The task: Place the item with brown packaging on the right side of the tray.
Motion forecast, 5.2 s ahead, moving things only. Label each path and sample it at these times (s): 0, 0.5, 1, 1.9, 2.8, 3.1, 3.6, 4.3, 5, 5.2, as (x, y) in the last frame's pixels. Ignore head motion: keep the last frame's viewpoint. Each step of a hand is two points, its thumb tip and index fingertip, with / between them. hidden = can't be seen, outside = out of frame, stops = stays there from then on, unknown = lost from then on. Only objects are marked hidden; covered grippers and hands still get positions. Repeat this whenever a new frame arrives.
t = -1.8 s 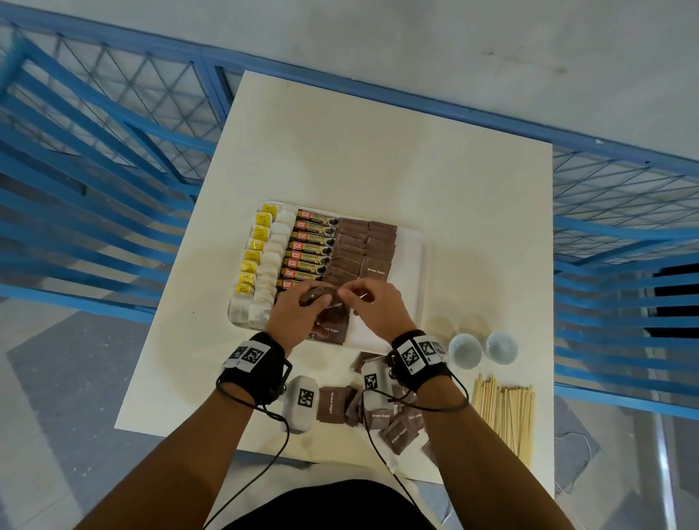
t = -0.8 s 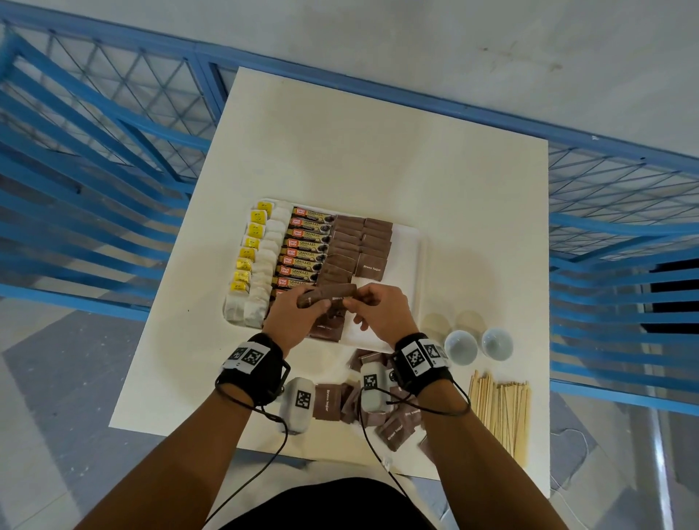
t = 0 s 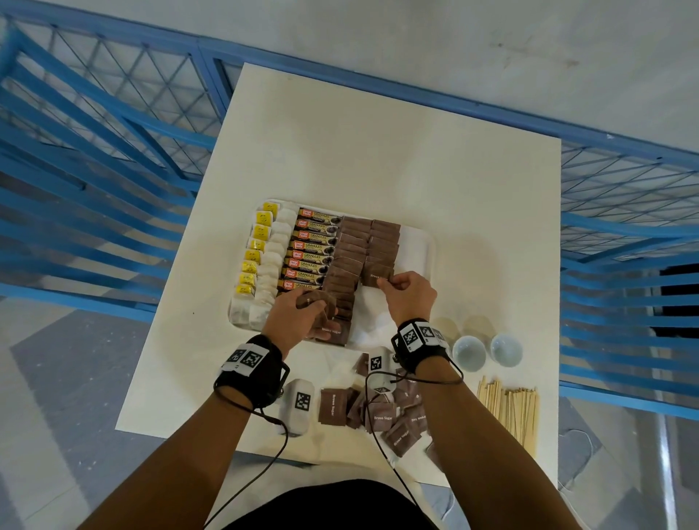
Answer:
small stack of brown sugar packets: (317, 302) (324, 302) (328, 307) (329, 305) (325, 315) (325, 314) (326, 312) (328, 311) hidden hidden
brown sugar packet: hidden hidden (331, 301) (341, 299) (376, 287) stops
left hand: (320, 306)/(327, 302) (324, 316)/(328, 305) (340, 318)/(336, 306) (334, 305)/(338, 299) (328, 311)/(337, 308) (330, 310)/(337, 307) (327, 314)/(334, 307) (329, 317)/(336, 309) (337, 310)/(343, 307) (331, 299)/(340, 307)
right hand: (381, 277)/(390, 283) (389, 278)/(395, 286) (345, 301)/(348, 300) (350, 296)/(352, 295) (380, 286)/(392, 284) (378, 283)/(392, 284) (380, 281)/(396, 281) (372, 289)/(391, 288) (350, 310)/(354, 307) (354, 307)/(355, 305)

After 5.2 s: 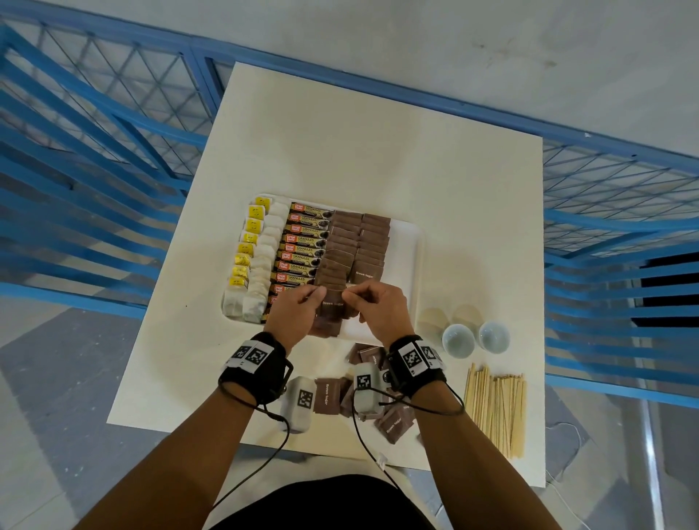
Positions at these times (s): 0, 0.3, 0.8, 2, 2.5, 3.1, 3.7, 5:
brown sugar packet: (334, 296) (334, 294) (348, 291) (364, 283) (364, 283) (364, 283) (364, 283) hidden
handful of brown sugar packets: (342, 396) (342, 396) (342, 396) (342, 396) (348, 397) (346, 394) (335, 332) (340, 301)
left hand: (324, 288)/(333, 295) (326, 304)/(329, 302) (327, 299)/(328, 300) (328, 322)/(327, 323) (335, 402)/(342, 367) (327, 395)/(333, 375) (324, 319)/(335, 317) (349, 301)/(347, 287)
right hand: (346, 296)/(347, 294) (351, 290)/(350, 289) (362, 295)/(363, 292) (384, 300)/(381, 299) (362, 410)/(356, 371) (361, 406)/(360, 388) (348, 324)/(353, 320) (373, 285)/(367, 284)

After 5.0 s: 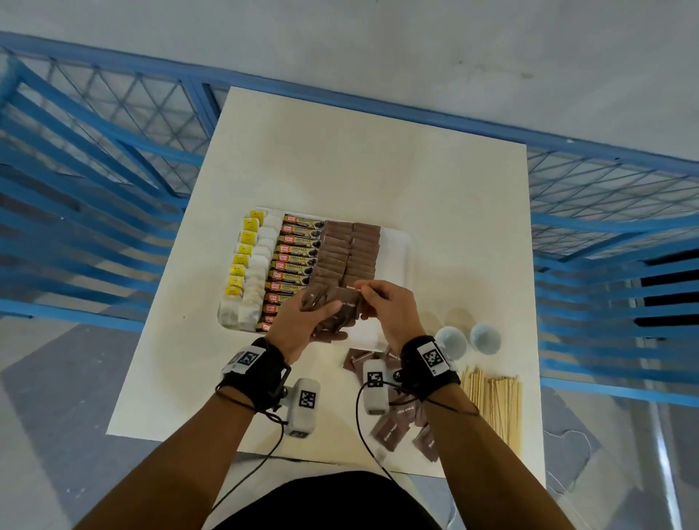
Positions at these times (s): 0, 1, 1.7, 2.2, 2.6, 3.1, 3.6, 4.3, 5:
handful of brown sugar packets: (330, 306) (310, 317) stops
brown sugar packet: hidden hidden hidden (319, 305) (322, 314) (331, 313) (336, 311) (354, 302) (353, 294)
left hand: (339, 306)/(337, 292) (311, 326)/(315, 311) (314, 319)/(315, 307) (318, 310)/(319, 300) (307, 303)/(313, 301) (313, 313)/(315, 305) (314, 312)/(316, 305) (306, 322)/(313, 314) (319, 320)/(322, 308)
right hand: (363, 290)/(356, 289) (353, 294)/(360, 291) (354, 288)/(373, 282) (326, 302)/(326, 301) (327, 307)/(327, 300) (336, 298)/(338, 294) (339, 316)/(344, 313) (354, 301)/(367, 299) (331, 309)/(333, 307)

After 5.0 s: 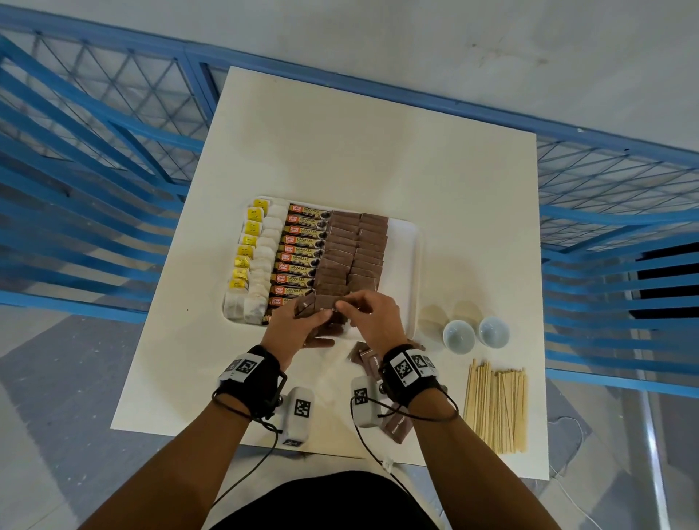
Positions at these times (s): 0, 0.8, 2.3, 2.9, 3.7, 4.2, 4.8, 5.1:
handful of brown sugar packets: (317, 310) (313, 327) (312, 320) (324, 323) (306, 339) (314, 339) hidden hidden
brown sugar packet: (330, 303) (363, 300) (361, 292) hidden hidden hidden hidden hidden
brown sugar packet: hidden hidden (336, 317) (339, 324) (364, 305) (360, 307) hidden hidden
brown sugar packet: hidden hidden hidden hidden hidden hidden (322, 335) (331, 324)
left hand: (328, 313)/(331, 301) (317, 319)/(317, 314) (302, 308)/(307, 302) (332, 319)/(332, 324) (317, 318)/(318, 327) (317, 328)/(319, 324) (323, 321)/(322, 313) (317, 321)/(319, 318)
right hand: (340, 302)/(342, 300) (370, 298)/(374, 298) (345, 311)/(347, 306) (340, 305)/(343, 303) (367, 308)/(375, 308) (360, 307)/(372, 309) (328, 314)/(331, 312) (339, 306)/(340, 306)

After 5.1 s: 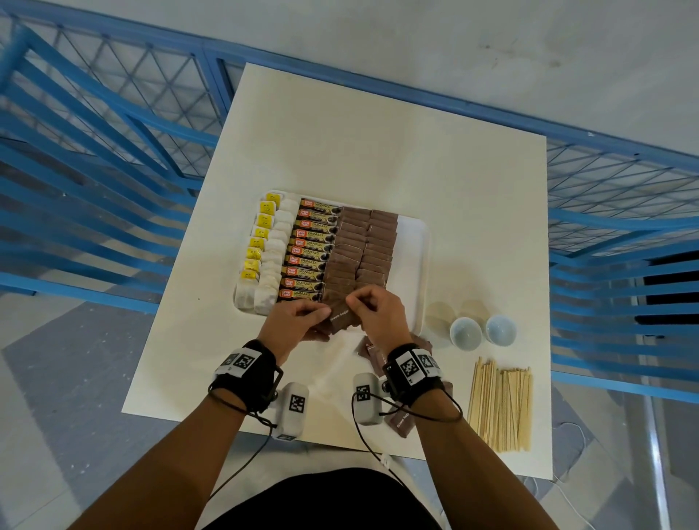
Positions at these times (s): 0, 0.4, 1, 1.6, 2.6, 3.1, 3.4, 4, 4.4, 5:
brown sugar packet: (340, 317) (344, 316) (351, 322) (367, 313) (368, 313) (368, 313) (368, 313) hidden hidden hidden
bunch of brown sugar packets: (370, 351) (370, 351) (370, 351) (370, 351) (402, 363) (412, 368) (430, 350) (360, 338) (333, 323) (319, 313)
left hand: (326, 313)/(328, 311) (333, 319)/(330, 313) (335, 332)/(330, 322) (317, 330)/(319, 328) (363, 365)/(372, 354) (372, 372)/(375, 353) (367, 370)/(366, 356) (349, 336)/(363, 323) (338, 325)/(346, 309) (327, 308)/(331, 304)
right hand: (349, 300)/(349, 299) (352, 303)/(354, 301) (358, 327)/(363, 321) (369, 312)/(378, 312) (406, 371)/(420, 347) (414, 370)/(419, 356) (432, 356)/(437, 342) (371, 333)/(374, 317) (356, 324)/(363, 318) (338, 328)/(352, 318)

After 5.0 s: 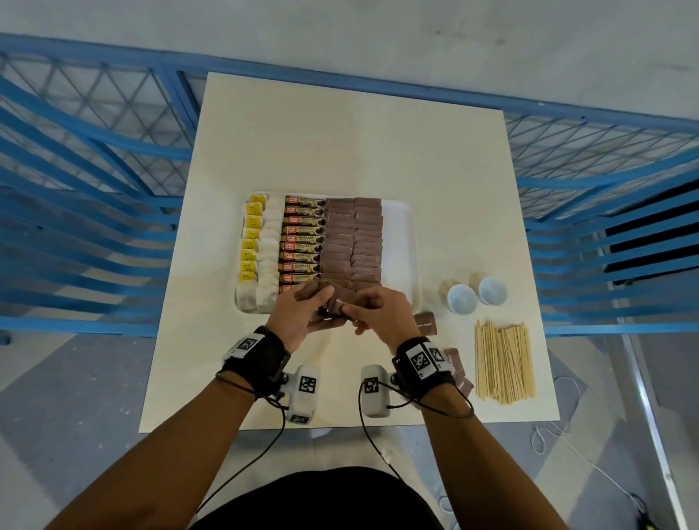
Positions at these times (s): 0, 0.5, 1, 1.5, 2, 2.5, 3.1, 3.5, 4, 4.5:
brown sugar packet: (347, 303) (373, 297) (368, 296) (367, 298) hidden hidden hidden hidden hidden hidden
brown sugar packet: hidden hidden hidden hidden (334, 296) (339, 299) (367, 302) (365, 302) hidden hidden
left hand: (331, 293)/(333, 290) (318, 300)/(317, 291) (318, 302)/(316, 295) (319, 308)/(319, 293) (324, 290)/(327, 286) (328, 290)/(331, 288) (321, 314)/(323, 302) (322, 310)/(321, 298) (325, 300)/(322, 296) (324, 295)/(322, 295)
right hand: (345, 311)/(355, 300) (371, 301)/(375, 298) (365, 302)/(374, 291) (366, 300)/(380, 285) (339, 290)/(343, 290) (345, 291)/(349, 288) (373, 302)/(375, 299) (367, 303)/(375, 296) (343, 295)/(347, 293) (347, 288)/(347, 291)

